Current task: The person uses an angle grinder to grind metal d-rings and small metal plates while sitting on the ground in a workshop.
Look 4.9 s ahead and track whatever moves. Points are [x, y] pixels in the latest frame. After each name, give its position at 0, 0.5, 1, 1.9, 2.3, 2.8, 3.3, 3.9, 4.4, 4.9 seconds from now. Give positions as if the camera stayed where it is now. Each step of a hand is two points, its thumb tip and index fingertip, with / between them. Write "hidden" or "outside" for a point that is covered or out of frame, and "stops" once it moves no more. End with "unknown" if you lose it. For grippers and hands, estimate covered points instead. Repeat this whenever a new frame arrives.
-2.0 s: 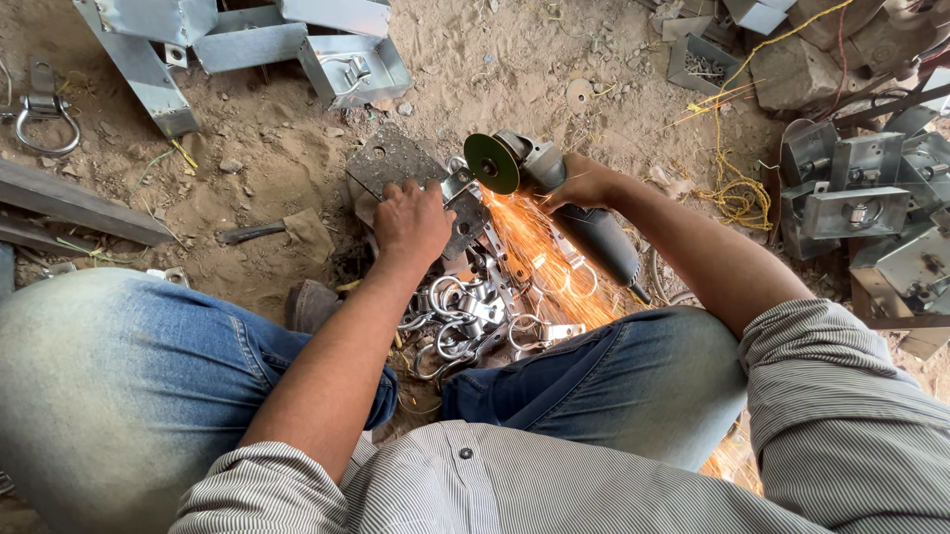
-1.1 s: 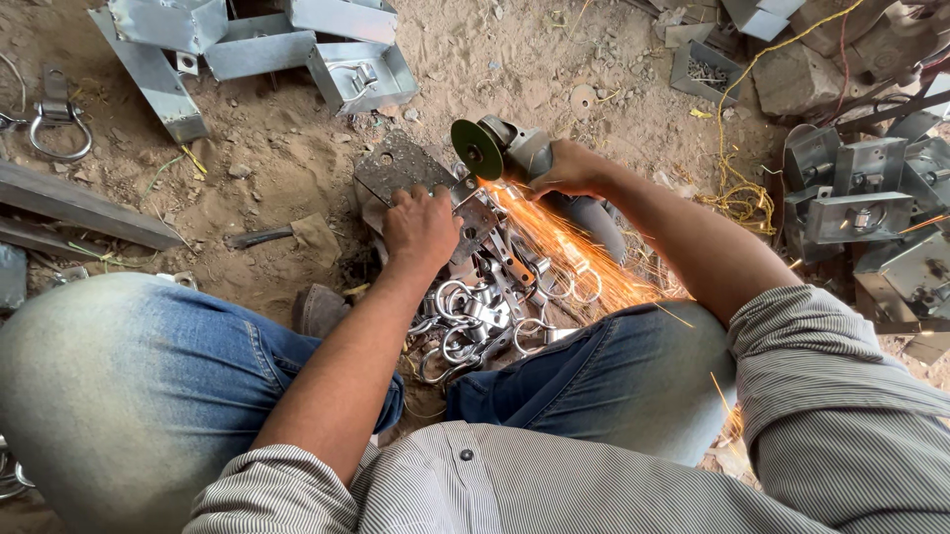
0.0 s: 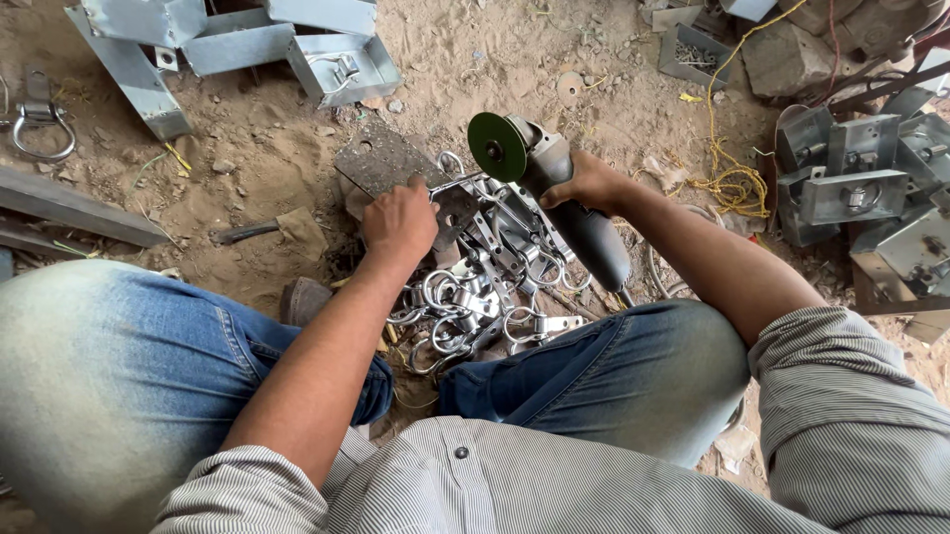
left hand: [435, 206]/[416, 194] [431, 208]/[413, 196] [428, 208]/[415, 197] [444, 224]/[419, 182] [447, 214]/[418, 187] stops

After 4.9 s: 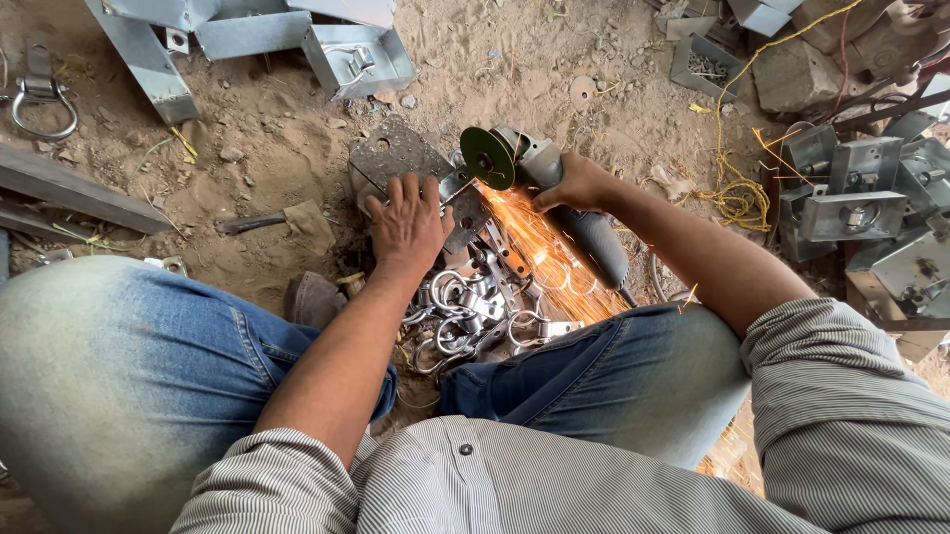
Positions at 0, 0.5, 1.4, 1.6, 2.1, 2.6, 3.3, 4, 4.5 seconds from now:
angle grinder with green disc: [546, 185] [537, 177] [541, 179] [535, 177] [553, 195] [532, 170] [588, 147] [557, 193] [556, 191]
right hand: [538, 209]/[562, 172] [528, 200]/[545, 173] [530, 205]/[546, 175] [526, 201]/[542, 174] [543, 216]/[562, 187] [526, 196]/[528, 167] [577, 166]/[575, 137] [552, 211]/[555, 181] [548, 210]/[556, 182]

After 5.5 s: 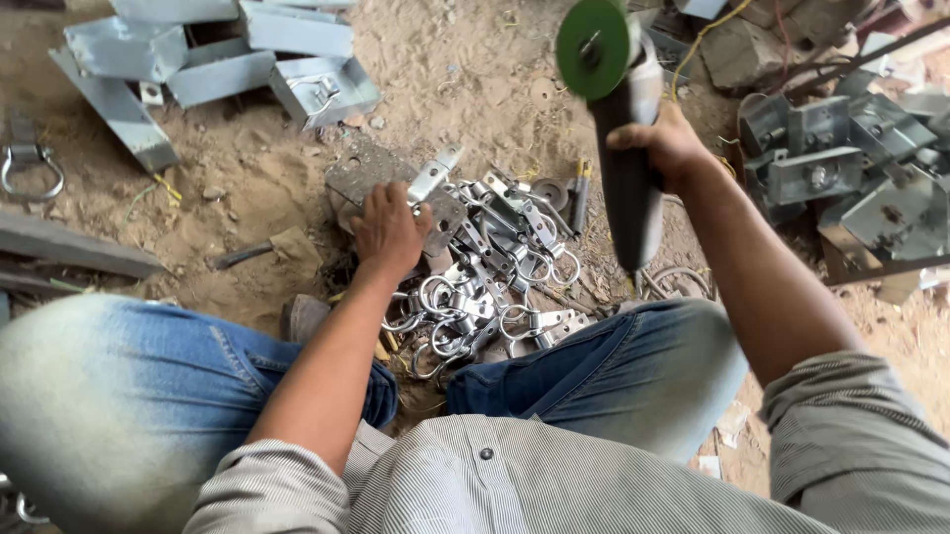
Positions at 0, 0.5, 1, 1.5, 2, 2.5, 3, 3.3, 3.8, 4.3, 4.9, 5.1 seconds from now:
angle grinder with green disc: [626, 126] [684, 154] [697, 172] [682, 182] [686, 174] [686, 153] [693, 153] [681, 158] [629, 128] [537, 163] [537, 173] [538, 175]
steel D-ring with strap plate: [426, 182] [250, 95] hidden hidden hidden hidden hidden hidden hidden hidden hidden hidden
steel D-ring with strap plate: hidden hidden hidden hidden [487, 284] [464, 268] [490, 233] [448, 177] [438, 175] [434, 183] stops
left hand: [425, 209]/[399, 194] [266, 118]/[265, 97] unknown
right hand: [616, 142]/[614, 115] [686, 143]/[674, 148] [728, 133]/[718, 134] [717, 128]/[707, 128] [727, 116]/[719, 117] [715, 105]/[703, 109] [704, 122]/[696, 125] [689, 125]/[682, 130] [622, 145]/[618, 114] [539, 187]/[535, 156] [536, 195]/[535, 166] [536, 197]/[537, 167]

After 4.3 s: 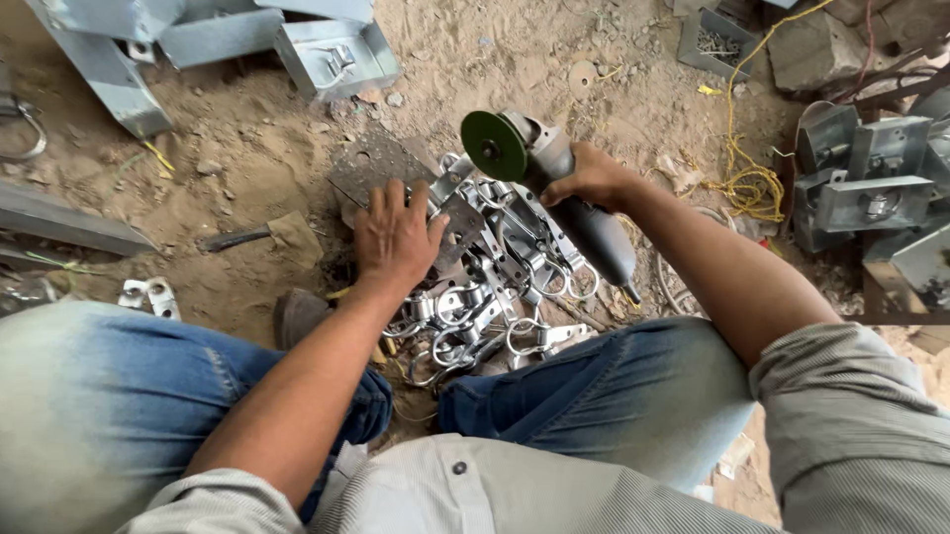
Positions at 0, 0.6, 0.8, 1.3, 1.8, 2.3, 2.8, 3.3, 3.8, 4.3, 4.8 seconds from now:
right hand: [551, 205]/[552, 168] [548, 212]/[551, 179] [548, 214]/[553, 180] [545, 216]/[553, 182] [540, 212]/[557, 177] [541, 212]/[560, 177] [541, 213]/[555, 178] [540, 211]/[558, 174] [534, 206]/[553, 171] [534, 203]/[554, 170] [528, 199]/[545, 166]

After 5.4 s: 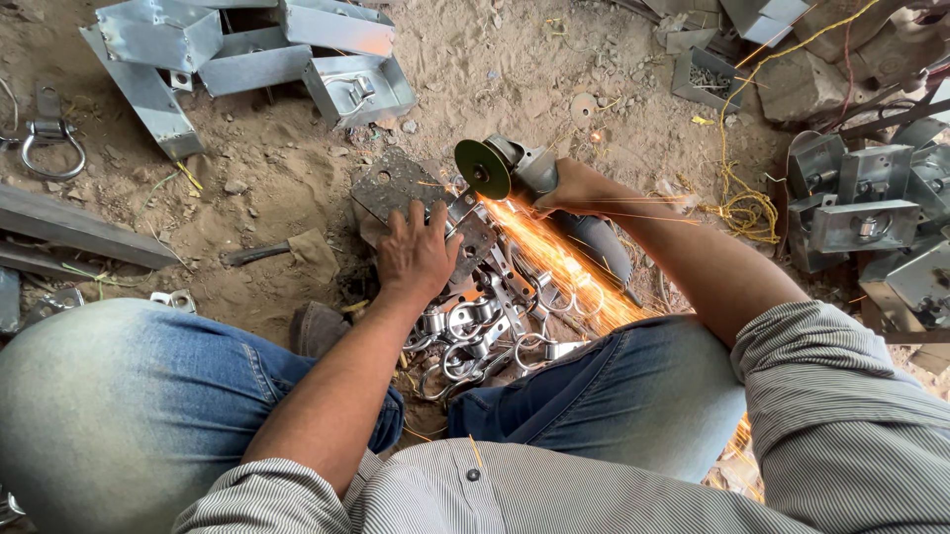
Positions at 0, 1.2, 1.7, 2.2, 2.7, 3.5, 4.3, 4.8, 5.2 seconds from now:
angle grinder with green disc: [543, 193] [538, 188] [580, 239] [569, 200] [557, 205] [556, 208] [563, 203] [552, 212] [555, 214]
left hand: [459, 241]/[437, 208] [456, 239]/[433, 206] [459, 238]/[435, 203] [453, 236]/[438, 225] [456, 236]/[438, 227] [449, 236]/[437, 229] [456, 249]/[435, 204] stops
right hand: [540, 212]/[552, 190] [533, 211]/[542, 184] [575, 252]/[584, 229] [562, 223]/[563, 194] [552, 225]/[554, 198] [549, 227]/[562, 202] [554, 227]/[564, 195] [549, 232]/[556, 205] [551, 233]/[558, 205]

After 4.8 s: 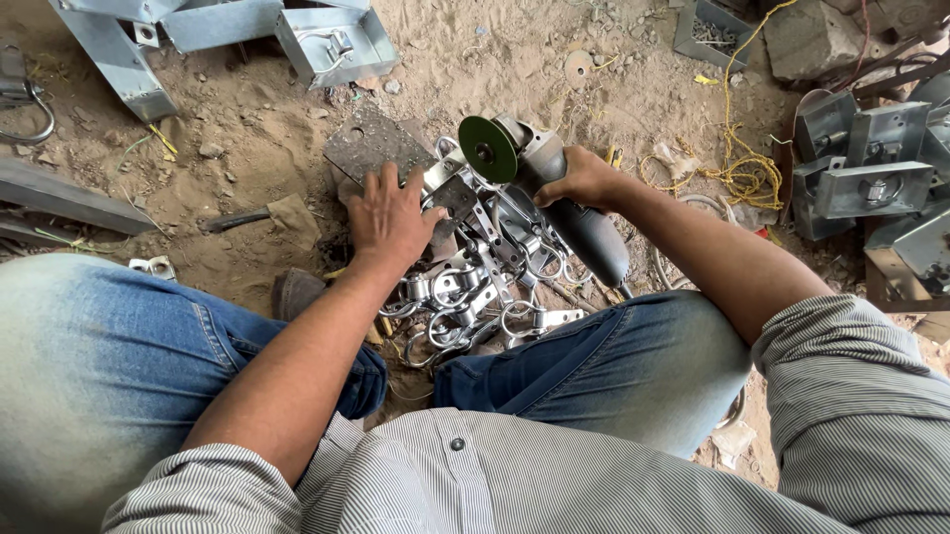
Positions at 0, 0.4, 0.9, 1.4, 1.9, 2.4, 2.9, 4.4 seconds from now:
angle grinder with green disc: [546, 181] [549, 183] [595, 106] [619, 142] [595, 145] [597, 161] [613, 128] [562, 174]
steel D-ring with strap plate: [433, 179] [437, 182] [462, 187] [462, 187] [462, 187] [462, 187] [464, 172] [456, 164]
left hand: [441, 217]/[415, 170] [442, 220]/[416, 171] [622, 231]/[569, 172] [610, 250]/[614, 200] [597, 251]/[598, 213] [582, 264]/[545, 205] [474, 205]/[451, 147] [463, 203]/[437, 168]
right hand: [542, 202]/[550, 174] [544, 204]/[553, 174] [584, 110]/[590, 105] [667, 150]/[620, 123] [643, 149]/[596, 140] [577, 162]/[575, 165] [591, 147]/[603, 118] [552, 200]/[561, 165]

